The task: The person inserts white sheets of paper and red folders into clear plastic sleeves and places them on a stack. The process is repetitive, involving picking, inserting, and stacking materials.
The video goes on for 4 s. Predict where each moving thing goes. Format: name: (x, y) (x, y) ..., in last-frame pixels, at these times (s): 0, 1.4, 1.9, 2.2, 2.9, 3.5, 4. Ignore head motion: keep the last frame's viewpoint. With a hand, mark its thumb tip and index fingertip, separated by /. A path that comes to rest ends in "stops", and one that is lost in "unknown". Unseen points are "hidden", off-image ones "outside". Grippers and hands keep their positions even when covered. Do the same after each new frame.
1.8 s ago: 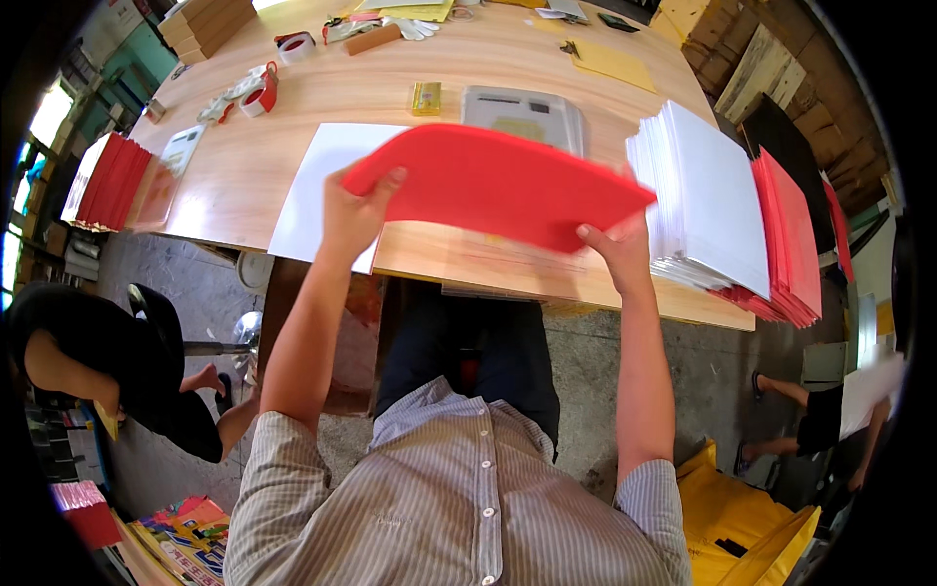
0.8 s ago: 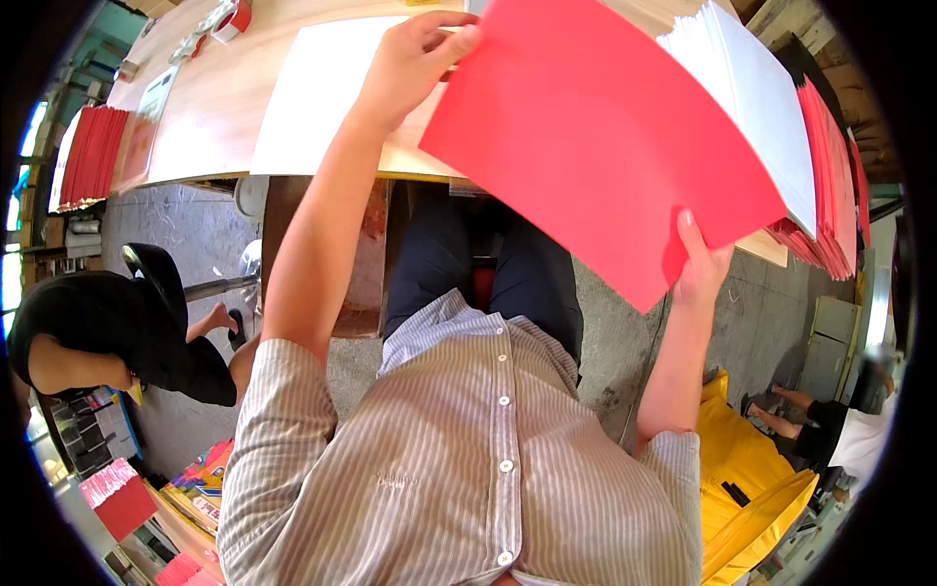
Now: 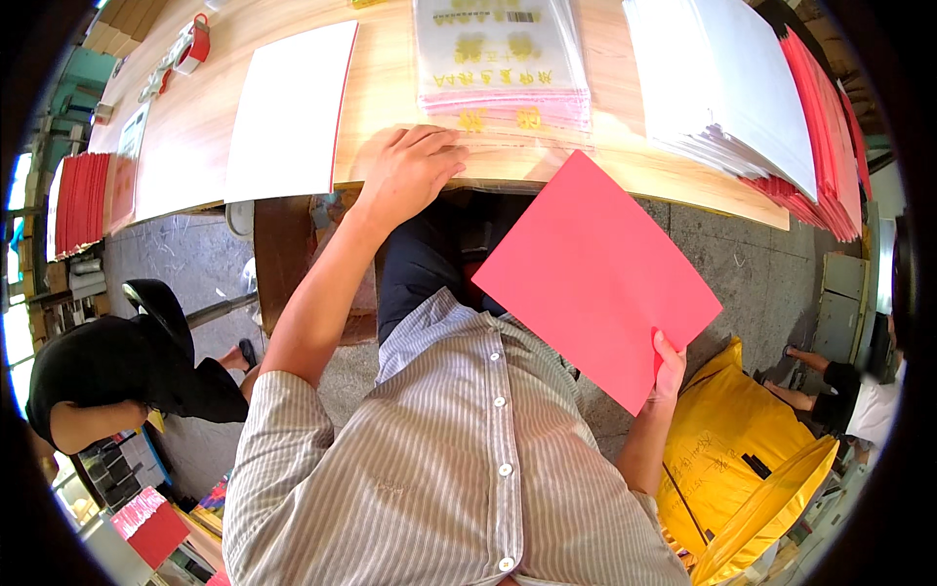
clear printed plastic sleeve: (501, 66) (517, 94) (527, 97) (520, 99) (497, 118) stops
left hand: (460, 171)/(461, 152) (510, 194)/(514, 189) (514, 208)/(529, 198) (514, 212)/(529, 200) (493, 244)/(491, 217) (488, 245)/(483, 215) (484, 243)/(478, 212)
right hand: (657, 332)/(664, 307) (645, 350)/(652, 327) (652, 340)/(657, 319) (647, 337)/(653, 317) stops

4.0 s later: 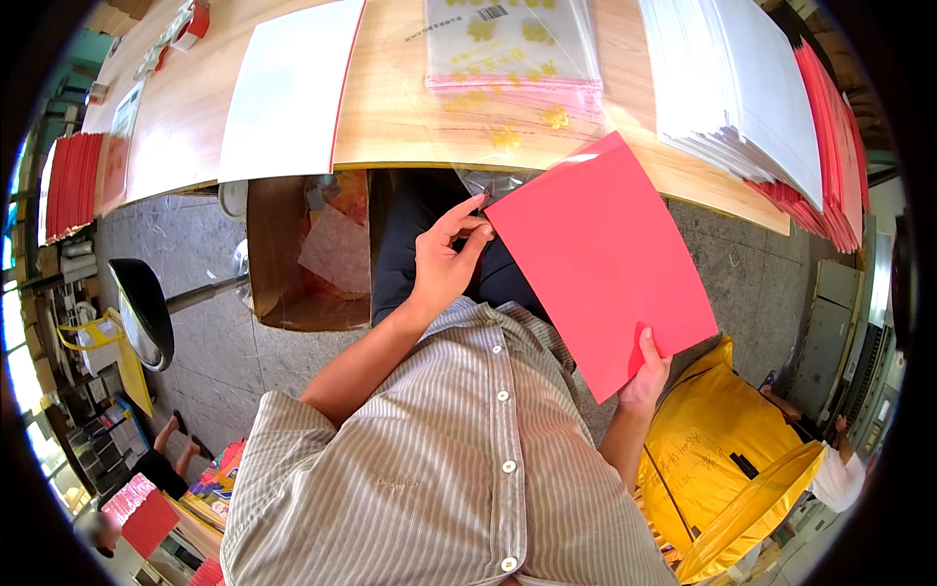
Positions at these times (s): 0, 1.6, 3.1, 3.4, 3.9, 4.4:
red paper bundle: (603, 261) (563, 208) (528, 92) stops
clear printed plastic sleeve: (507, 100) (542, 139) (524, 104) (524, 100) (516, 99) (528, 95)
left hand: (486, 230)/(482, 199) (559, 242)/(566, 224) (548, 256)/(559, 264) (599, 211)/(608, 200) (605, 199)/(612, 193) (587, 242)/(594, 232)
right hand: (646, 329)/(656, 310) (620, 296)/(613, 278) (616, 213)/(606, 211) (612, 200)/(604, 188) (629, 199)/(612, 192) (632, 182)/(621, 181)

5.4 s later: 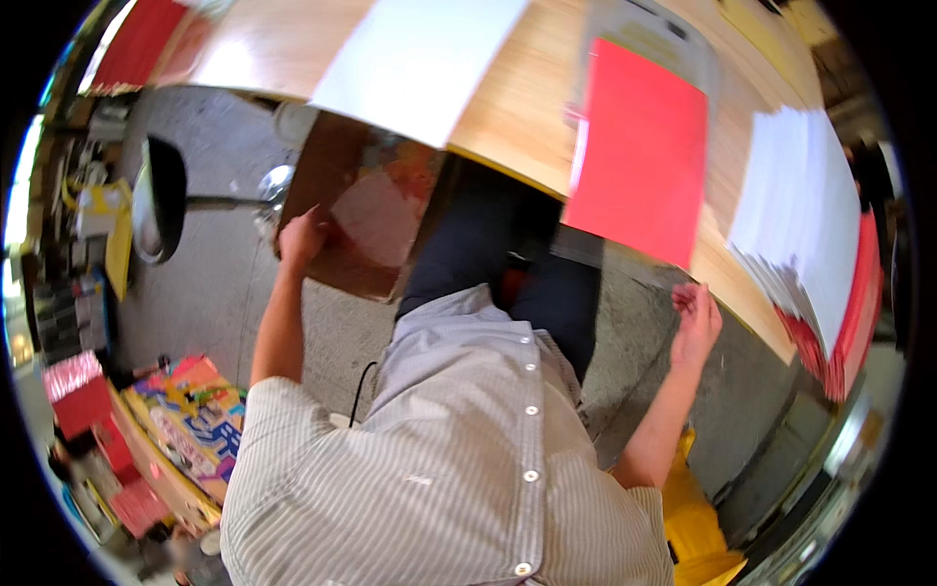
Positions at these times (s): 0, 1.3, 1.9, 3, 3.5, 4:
red paper bundle: (640, 151) (635, 150) (644, 151) (670, 137) (886, 270) (864, 298)
clear printed plastic sleeve: (638, 158) (635, 150) (644, 151) (669, 136) (882, 264) (862, 296)
left hand: (332, 223)/(320, 196) (574, 210)/(567, 202) (567, 212)/(566, 191) (558, 211)/(565, 155) (553, 171)/(558, 129) (551, 182)/(563, 145)
right hand: (703, 290)/(692, 287) (676, 243)/(679, 246) (690, 241)/(699, 233) (670, 212)/(660, 206) (857, 369)/(858, 360) (851, 364)/(848, 362)

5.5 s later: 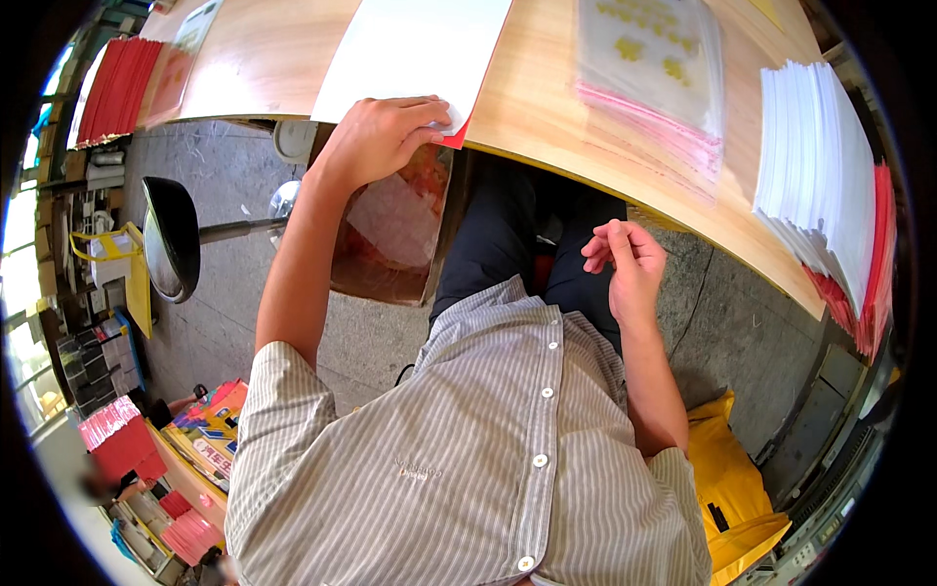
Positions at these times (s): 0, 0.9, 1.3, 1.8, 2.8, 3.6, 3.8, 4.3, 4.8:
white paper bundle: (414, 56) (411, 60) (412, 64) (412, 64) outside (649, 113) (650, 117) (675, 241) (697, 291)
left hand: (433, 132)/(443, 118) (436, 135)/(440, 123) (441, 141)/(437, 121) (428, 133)/(429, 119) (347, 56)/(353, 28) (558, 51)/(554, 38) (559, 71)/(557, 48) (595, 180)/(602, 150) (623, 93)/(630, 80)
right hand: (615, 222)/(598, 231) (597, 238)/(582, 247) (601, 246)/(585, 257) (599, 243)/(584, 253) (615, 220)/(601, 225) (716, 180)/(719, 161) (712, 186)/(715, 161) (703, 309)/(713, 279) (703, 365)/(710, 342)

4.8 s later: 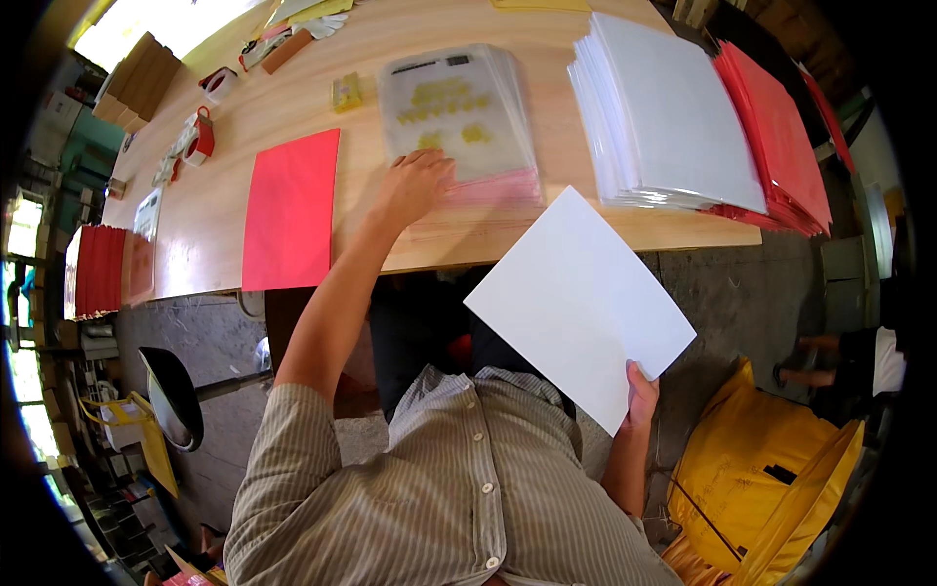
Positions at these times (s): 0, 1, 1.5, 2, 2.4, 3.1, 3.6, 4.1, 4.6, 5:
white paper bundle: (580, 305) (580, 310) (539, 320) (571, 306) (570, 302) (567, 302) (574, 307) (573, 306) stops
clear printed plastic sleeve: (454, 126) (458, 154) (458, 169) (462, 183) stops
clear printed plastic sleeve: hidden (458, 155) (458, 169) (459, 183) (448, 181) stops
left hand: (444, 179)/(448, 165) (454, 204)/(456, 192) (471, 216)/(469, 213) (486, 246)/(489, 243) (475, 255)/(489, 245) (453, 258)/(454, 252) (455, 261)/(459, 256) (456, 258)/(459, 256) (451, 263)/(458, 258) (450, 276)/(449, 270)
right hand: (631, 363)/(635, 339) (629, 367)/(631, 343) (605, 364)/(609, 340) (617, 357)/(619, 337) (609, 356)/(613, 338) (608, 357)/(613, 339) (616, 363)/(618, 345) (614, 360)/(616, 344) stops

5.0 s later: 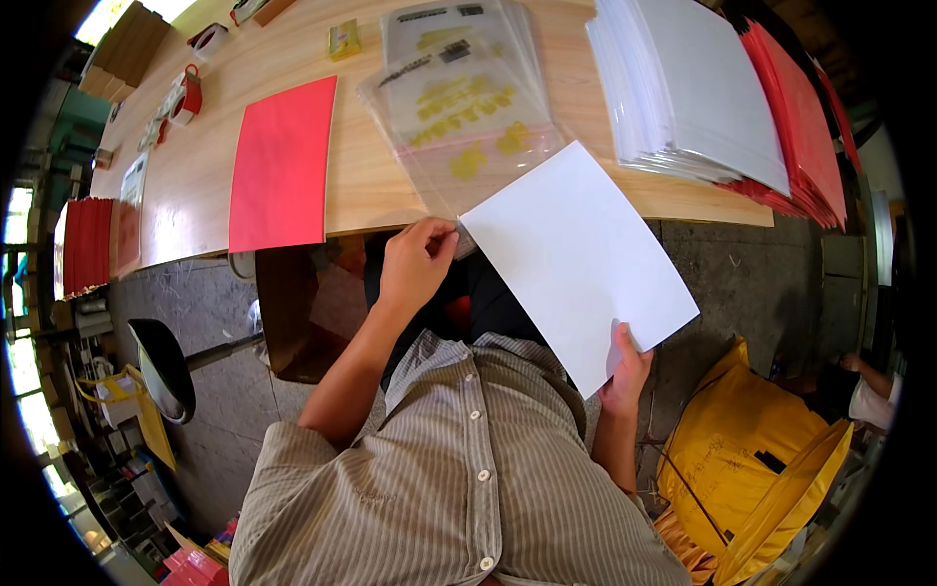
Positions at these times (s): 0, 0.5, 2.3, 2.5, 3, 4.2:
white paper bundle: (580, 264) (583, 260) (554, 256) (547, 253) (536, 255) (516, 221)
clear printed plastic sleeve: (468, 135) (468, 137) (467, 141) (468, 141) (451, 152) (485, 174)
left hand: (453, 233)/(451, 226) (471, 235)/(476, 239) (473, 222)/(482, 211) (461, 207)/(489, 191) (475, 212)/(507, 199) (515, 261)/(538, 251)
right hand: (622, 324)/(626, 306) (624, 320)/(631, 301) (605, 321)/(605, 295) (599, 319)/(595, 292) (590, 321)/(587, 293) (584, 297)/(576, 284)

